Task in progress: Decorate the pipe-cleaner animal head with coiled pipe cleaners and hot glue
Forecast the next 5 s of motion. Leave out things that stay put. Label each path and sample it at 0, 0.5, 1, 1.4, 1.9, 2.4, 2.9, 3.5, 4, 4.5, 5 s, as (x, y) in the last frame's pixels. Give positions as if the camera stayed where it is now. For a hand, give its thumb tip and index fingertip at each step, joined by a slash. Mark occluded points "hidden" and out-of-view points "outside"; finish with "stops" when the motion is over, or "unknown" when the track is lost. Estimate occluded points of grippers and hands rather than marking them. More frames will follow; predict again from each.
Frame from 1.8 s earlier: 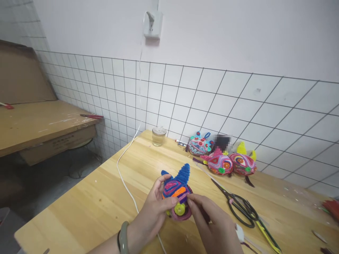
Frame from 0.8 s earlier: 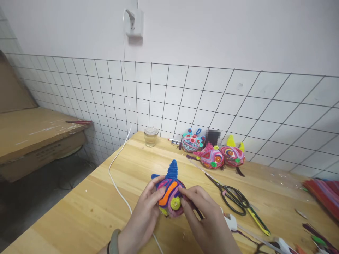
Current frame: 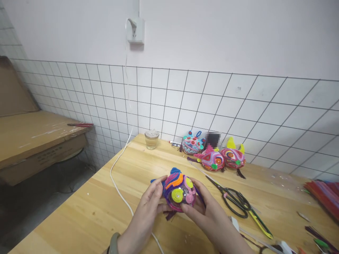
pipe-cleaner animal head with blue ears: (177, 190) (180, 187) (179, 189) (175, 190) (172, 188) (173, 190) (167, 185) (168, 188) (167, 187) (177, 201) (175, 203)
long purple pipe cleaner: (200, 196) (203, 194) (204, 201) (198, 200) (197, 203) (206, 198) (290, 239) (186, 233) (174, 240) (190, 252) (190, 252)
left hand: (162, 183)/(169, 177) (158, 181)/(157, 168) (151, 173)/(149, 164) (179, 211)/(173, 180) (168, 194)/(170, 174) (179, 207)/(172, 179) (162, 184)/(165, 176) (166, 186)/(167, 178) (168, 188)/(170, 181) (176, 198)/(181, 191) (176, 200)/(179, 193)
right hand: (183, 203)/(184, 181) (185, 199)/(189, 177) (184, 208)/(188, 181) (182, 209)/(186, 183) (190, 205)/(182, 184) (204, 198)/(197, 199) (267, 190)/(260, 185) (203, 240)/(184, 236) (189, 241)/(174, 241) (186, 209)/(178, 212) (185, 209)/(176, 214)

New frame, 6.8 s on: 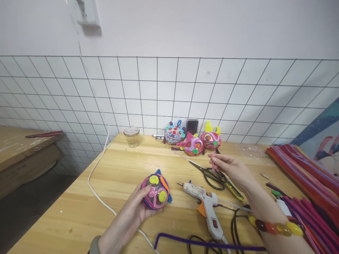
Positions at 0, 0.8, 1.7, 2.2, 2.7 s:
left hand: (152, 185)/(154, 179) (152, 188)/(158, 182) (158, 193)/(157, 185) (151, 189)/(158, 185) (155, 192)/(157, 185)
right hand: (210, 158)/(206, 160) (171, 197)/(163, 199) (168, 201)/(161, 205) stops

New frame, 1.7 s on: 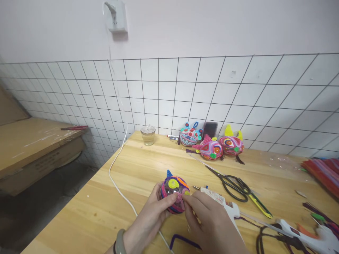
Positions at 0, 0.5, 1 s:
left hand: (177, 193)/(175, 185) (170, 188)/(176, 185) (175, 191)/(175, 185)

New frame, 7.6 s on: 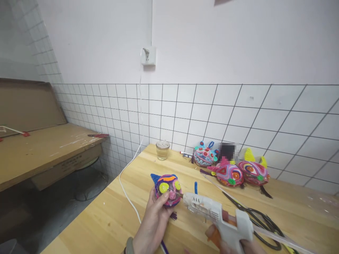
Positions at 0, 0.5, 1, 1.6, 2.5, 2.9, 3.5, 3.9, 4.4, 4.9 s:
pipe-cleaner animal head with blue ears: (168, 190) (164, 188) (160, 190) (145, 184) (156, 186) (159, 186) (176, 193) (180, 199) (178, 198) (163, 182)
white hot glue gun with stained nozzle: hidden (225, 205) (220, 217) stops
short pink pipe cleaner piece: hidden hidden hidden hidden outside (191, 253) (199, 218) (198, 205) (199, 203) (178, 187)
left hand: (168, 191)/(164, 177) (162, 186)/(162, 177) (159, 188)/(151, 185) (142, 180)/(138, 182) (157, 183)/(156, 181) (160, 184)/(159, 182) (166, 190)/(181, 192) (168, 191)/(187, 194) (171, 194)/(179, 188) (154, 178)/(164, 174)

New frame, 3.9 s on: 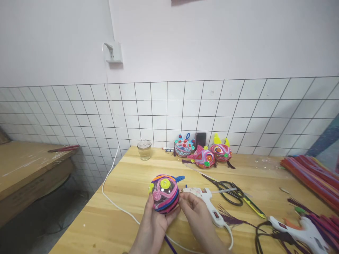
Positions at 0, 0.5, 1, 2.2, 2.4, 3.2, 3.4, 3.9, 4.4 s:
pipe-cleaner animal head with blue ears: (165, 193) (164, 193) (148, 182) (148, 183) (148, 184) (151, 186) stops
black scissors: (226, 190) (226, 190) (226, 190) (245, 187) (257, 179) (188, 210) (186, 208) stops
short pink pipe cleaner piece: (180, 193) (181, 192) (162, 183) (166, 184) (166, 186) (172, 192) stops
left hand: (153, 189)/(171, 186) (156, 191)/(164, 183) (138, 181)/(148, 174) (140, 183)/(153, 177) (140, 184)/(156, 178) (141, 186)/(162, 183) (141, 186)/(162, 183) (142, 186)/(161, 183) (143, 187)/(158, 181)
right hand: (177, 195)/(176, 202) (191, 199)/(190, 204) (243, 218)/(241, 222) (262, 186)/(246, 174) (263, 187)/(255, 177) (178, 212)/(175, 213) (177, 208)/(174, 209) (171, 215)/(174, 212) (173, 216)/(177, 217)

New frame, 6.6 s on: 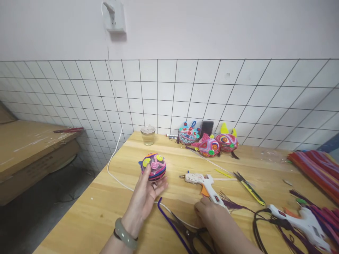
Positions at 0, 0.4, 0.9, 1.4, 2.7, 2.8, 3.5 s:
pipe-cleaner animal head with blue ears: (154, 167) (158, 168) (169, 177) (173, 181) stops
left hand: (151, 165)/(159, 166) (155, 167)/(161, 168) (168, 176)/(171, 173) (174, 180)/(175, 174) (170, 179)/(175, 175) stops
right hand: (206, 207)/(200, 215) (209, 218)/(198, 221) (187, 179)/(184, 186) (185, 182)/(181, 188) (185, 187)/(173, 180) (185, 186)/(172, 179) (185, 188)/(176, 178)

